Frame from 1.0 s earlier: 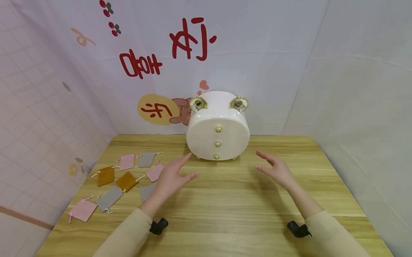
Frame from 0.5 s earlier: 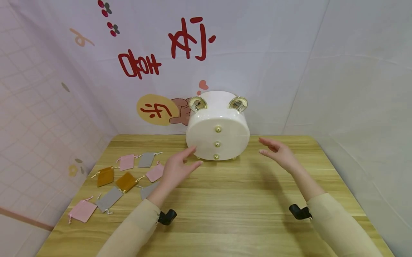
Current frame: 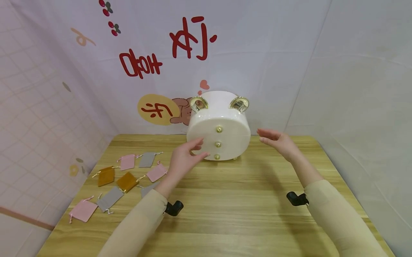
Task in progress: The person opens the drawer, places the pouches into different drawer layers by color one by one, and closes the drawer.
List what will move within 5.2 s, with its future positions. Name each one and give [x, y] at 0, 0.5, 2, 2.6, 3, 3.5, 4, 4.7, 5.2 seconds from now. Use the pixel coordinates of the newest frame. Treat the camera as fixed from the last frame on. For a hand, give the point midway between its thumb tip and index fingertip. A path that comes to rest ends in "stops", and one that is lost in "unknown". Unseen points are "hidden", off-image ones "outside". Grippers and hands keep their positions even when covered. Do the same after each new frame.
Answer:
left hand: [207, 146] [215, 137] [220, 130] [220, 130] [220, 130] [221, 130] [221, 131] [220, 132] [220, 138]
right hand: [260, 134] [256, 127] [248, 124] stops

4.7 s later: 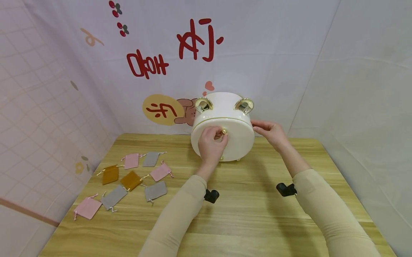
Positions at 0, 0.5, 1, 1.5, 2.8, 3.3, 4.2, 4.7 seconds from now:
white drawer with gold knob: [225, 129] [224, 133] [224, 139] [224, 146] [224, 155] stops
left hand: [225, 133] [225, 139] [225, 147] [225, 153] [226, 165] [223, 165] [195, 177] [171, 178]

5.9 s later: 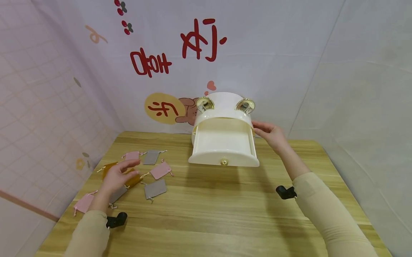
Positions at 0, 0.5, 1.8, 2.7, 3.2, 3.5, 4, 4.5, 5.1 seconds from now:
mustard yellow drawstring pouch: [133, 180] [133, 180] [132, 179] [133, 179] [133, 179] [132, 179] [134, 174] [143, 166] [159, 159]
left hand: [138, 167] [138, 170] [137, 177] [138, 179] [138, 179] [137, 175] [136, 168] [144, 159] [160, 152]

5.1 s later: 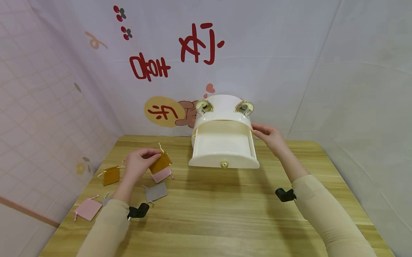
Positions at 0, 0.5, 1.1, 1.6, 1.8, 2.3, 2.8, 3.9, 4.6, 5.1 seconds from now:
mustard yellow drawstring pouch: [159, 162] [164, 151] [175, 141] [185, 132] [191, 128] [205, 124] [209, 127] [214, 142] stops
left hand: [160, 154] [163, 142] [174, 130] [186, 120] [192, 115] [206, 112] [212, 116] [210, 120] [185, 125] [155, 126]

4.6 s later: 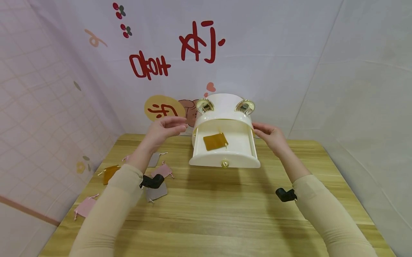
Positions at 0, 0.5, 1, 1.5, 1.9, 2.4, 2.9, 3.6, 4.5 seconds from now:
left hand: [185, 124] [156, 126] [129, 135] [111, 145] [109, 154] [107, 161] [107, 169] [106, 173] [107, 178]

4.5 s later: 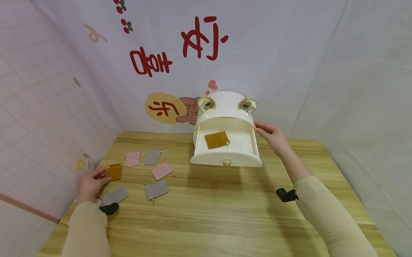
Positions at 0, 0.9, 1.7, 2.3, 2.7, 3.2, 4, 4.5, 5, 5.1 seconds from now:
mustard yellow drawstring pouch: [114, 172] [116, 172] [116, 169] [122, 164] [131, 155] [151, 147] [174, 132] [195, 124] [220, 126] [223, 126]
left hand: [107, 176] [107, 176] [105, 170] [112, 163] [122, 155] [142, 145] [165, 126] [187, 117] [213, 118] [217, 119]

